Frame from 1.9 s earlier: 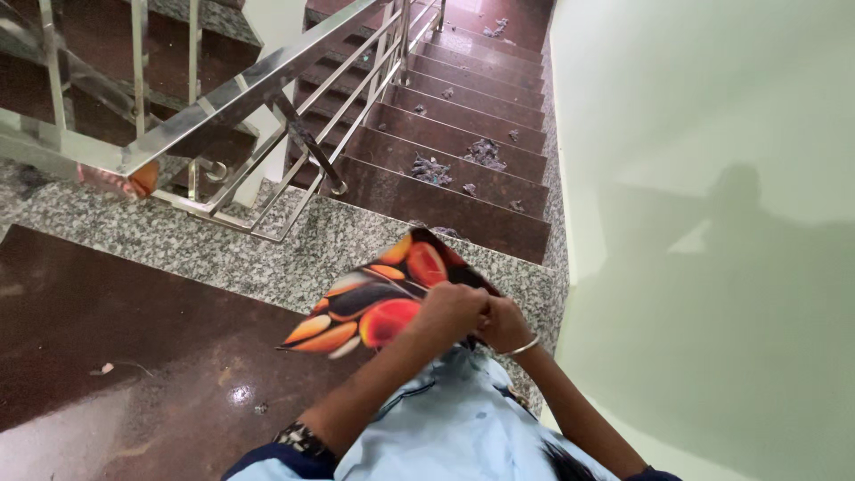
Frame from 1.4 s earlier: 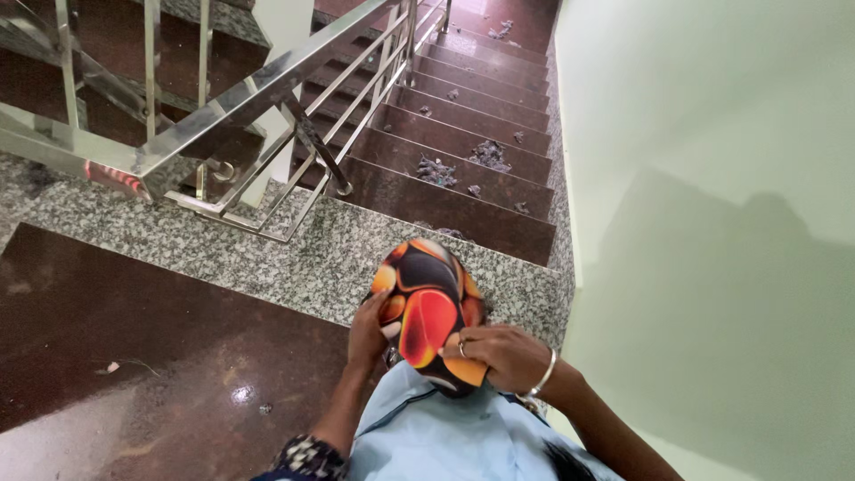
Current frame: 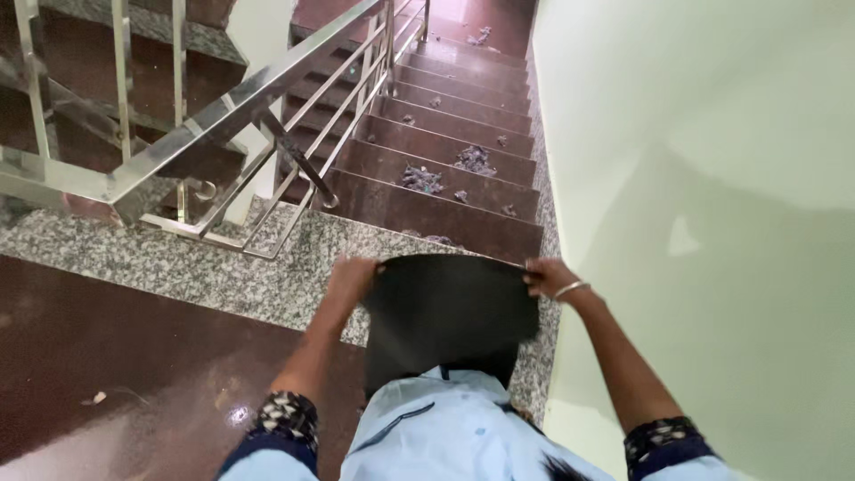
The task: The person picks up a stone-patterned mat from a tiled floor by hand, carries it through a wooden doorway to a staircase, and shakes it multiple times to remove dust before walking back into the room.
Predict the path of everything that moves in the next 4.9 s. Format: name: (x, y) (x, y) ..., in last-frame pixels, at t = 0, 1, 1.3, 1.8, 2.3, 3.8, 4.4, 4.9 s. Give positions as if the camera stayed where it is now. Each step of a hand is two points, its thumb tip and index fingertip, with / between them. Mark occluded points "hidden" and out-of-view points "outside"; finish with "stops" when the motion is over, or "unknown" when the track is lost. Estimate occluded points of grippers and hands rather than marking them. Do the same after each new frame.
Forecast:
stone-patterned mat with black backing: (448, 314) (454, 334) (462, 300) (467, 288) (450, 192) (458, 273) (445, 329) (407, 287)
left hand: (380, 265)/(380, 264) (445, 314)/(457, 308) (404, 320)/(405, 299) (428, 275)/(427, 275) (422, 280)/(428, 273) (395, 238)/(391, 241) (415, 288)/(412, 286) (452, 344)/(451, 310)
right hand: (530, 280)/(528, 272) (503, 322)/(502, 303) (474, 327)/(476, 324) (514, 267)/(494, 261) (496, 281)/(491, 272) (538, 247)/(531, 244) (523, 304)/(520, 299) (464, 331)/(456, 314)

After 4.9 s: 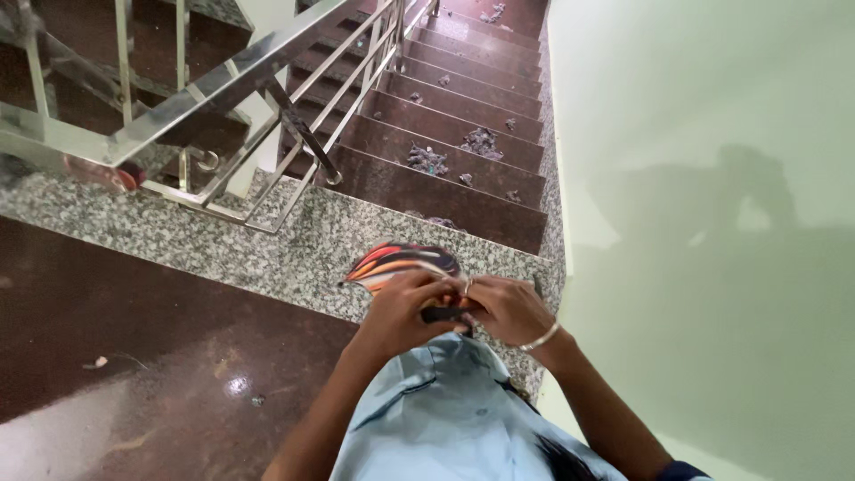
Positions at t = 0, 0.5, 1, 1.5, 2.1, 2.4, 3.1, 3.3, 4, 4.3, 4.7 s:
stone-patterned mat with black backing: (412, 265) (514, 353) (468, 299) (455, 209) (475, 178) (438, 314) (451, 277) (447, 301) (475, 281) (485, 300) (471, 219)
left hand: (455, 324)/(455, 290) (397, 283)/(401, 261) (353, 281)/(349, 277) (360, 224)/(365, 221) (359, 236)/(366, 229) (400, 267)/(404, 261) (447, 325)/(440, 310) (434, 340)/(427, 312) (371, 280)/(369, 277) (419, 290)/(414, 281) (336, 163)/(347, 153)
right hand: (466, 311)/(459, 294) (608, 376)/(585, 356) (613, 282)/(606, 275) (592, 257)/(576, 253) (608, 258)/(604, 254) (555, 288)/(552, 273) (451, 333)/(445, 319) (457, 332)/(448, 323) (544, 297)/(533, 287) (534, 322)/(540, 312) (595, 206)/(590, 191)

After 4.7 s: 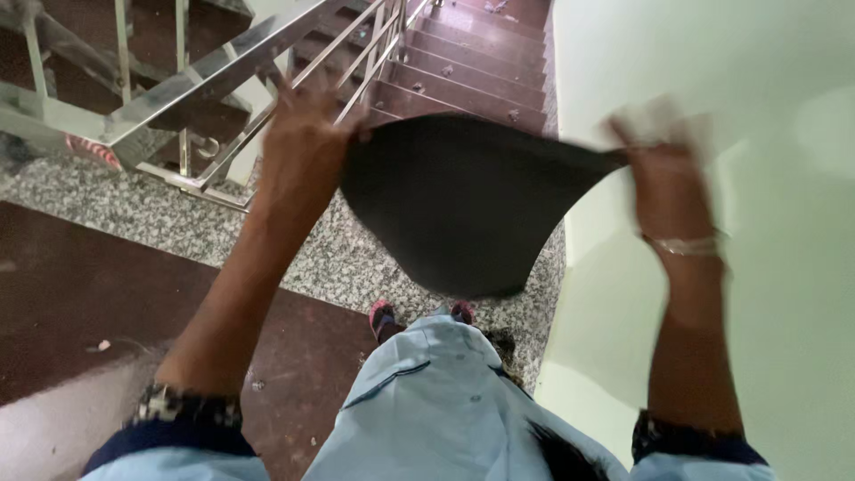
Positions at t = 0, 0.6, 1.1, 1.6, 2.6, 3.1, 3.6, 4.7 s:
stone-patterned mat with black backing: (468, 200) (463, 310) (437, 281) (466, 275) (477, 303) (383, 277) (432, 302) (482, 309)
left hand: (331, 141)/(342, 131) (411, 282)/(409, 281) (419, 295)/(415, 270) (361, 261)/(359, 258) (432, 298)/(437, 297) (437, 297)/(442, 287) (350, 313)/(356, 306) (458, 304)/(464, 303)
right hand: (594, 190)/(590, 174) (532, 307)/(523, 281) (473, 306)/(476, 300) (605, 302)/(594, 290) (508, 314)/(512, 268) (453, 316)/(453, 304) (509, 320)/(508, 316) (486, 322)/(477, 267)

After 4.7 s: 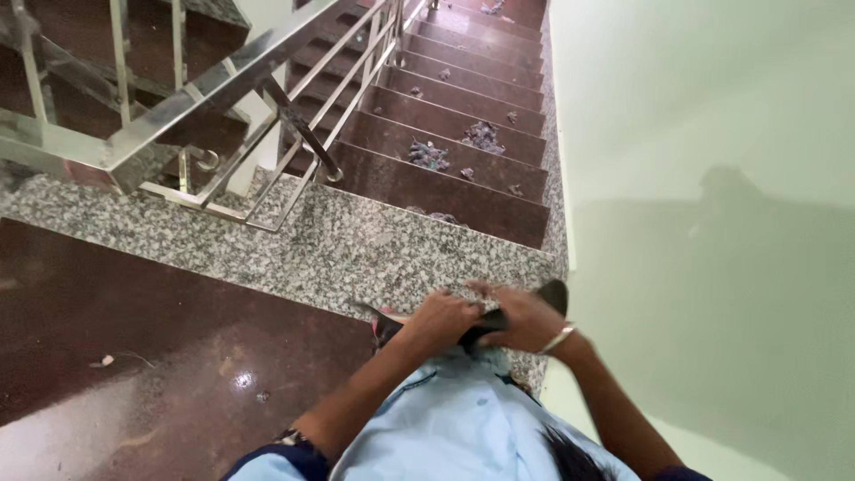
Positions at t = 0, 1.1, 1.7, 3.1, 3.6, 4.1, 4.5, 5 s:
stone-patterned mat with black backing: (484, 322) (560, 213) (466, 298) (466, 306) (486, 314) (454, 177) (461, 249) (443, 262)
left hand: (460, 317)/(465, 316) (334, 202)/(340, 197) (378, 272)/(374, 271) (420, 349)/(420, 305) (362, 263)/(361, 264) (384, 253)/(384, 250) (376, 175)/(370, 179) (372, 244)/(366, 244)
right hand: (488, 335)/(478, 280) (702, 213)/(705, 200) (582, 292)/(583, 275) (530, 330)/(503, 302) (553, 292)/(561, 294) (562, 254)/(549, 244) (577, 192)/(570, 195) (540, 261)/(539, 255)

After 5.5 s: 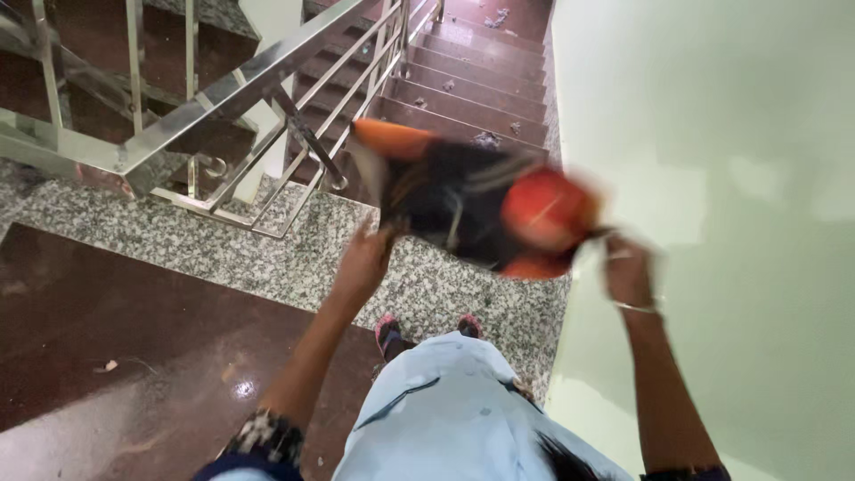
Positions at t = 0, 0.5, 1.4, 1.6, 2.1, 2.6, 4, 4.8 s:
stone-patterned mat with black backing: (470, 203) (468, 262) (486, 270) (462, 298) (522, 287) (525, 136) (475, 302) (466, 242)
left hand: (389, 236)/(390, 224) (398, 200)/(394, 192) (494, 319)/(490, 308) (456, 316)/(449, 298) (359, 286)/(359, 283) (356, 178)/(379, 148) (373, 321)/(366, 316) (390, 261)/(390, 259)
right hand: (611, 244)/(605, 243) (589, 223)/(580, 217) (481, 332)/(475, 284) (462, 314)/(468, 305) (629, 295)/(636, 286) (638, 225)/(633, 214) (548, 312)/(545, 300) (545, 282)/(535, 276)

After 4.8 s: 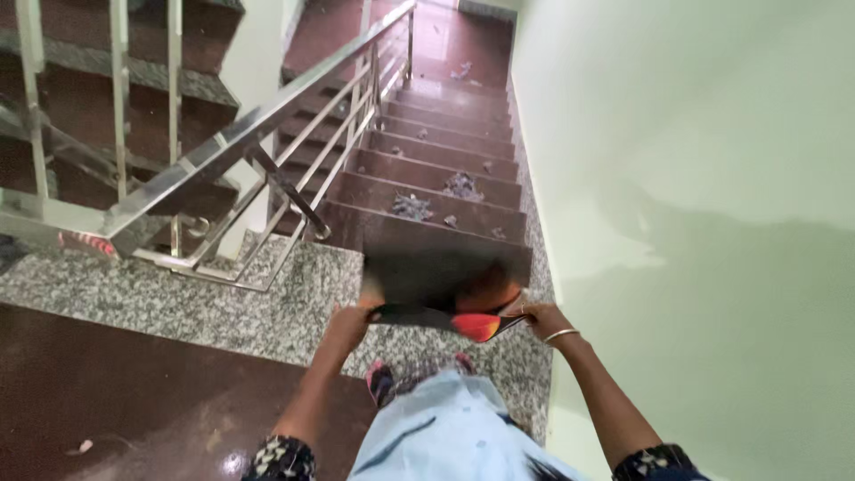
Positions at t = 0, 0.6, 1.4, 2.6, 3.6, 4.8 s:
stone-patterned mat with black backing: (444, 283) (514, 233) (469, 314) (473, 179) (414, 360) (452, 226)
left hand: (371, 308)/(372, 306) (375, 262)/(380, 251) (464, 357)/(460, 343) (331, 268)/(332, 245) (371, 362)/(373, 343) (373, 317)/(382, 307)
right hand: (523, 314)/(513, 310) (592, 285)/(577, 279) (455, 355)/(445, 325) (577, 266)/(578, 269) (468, 366)/(468, 355) (535, 309)/(526, 305)

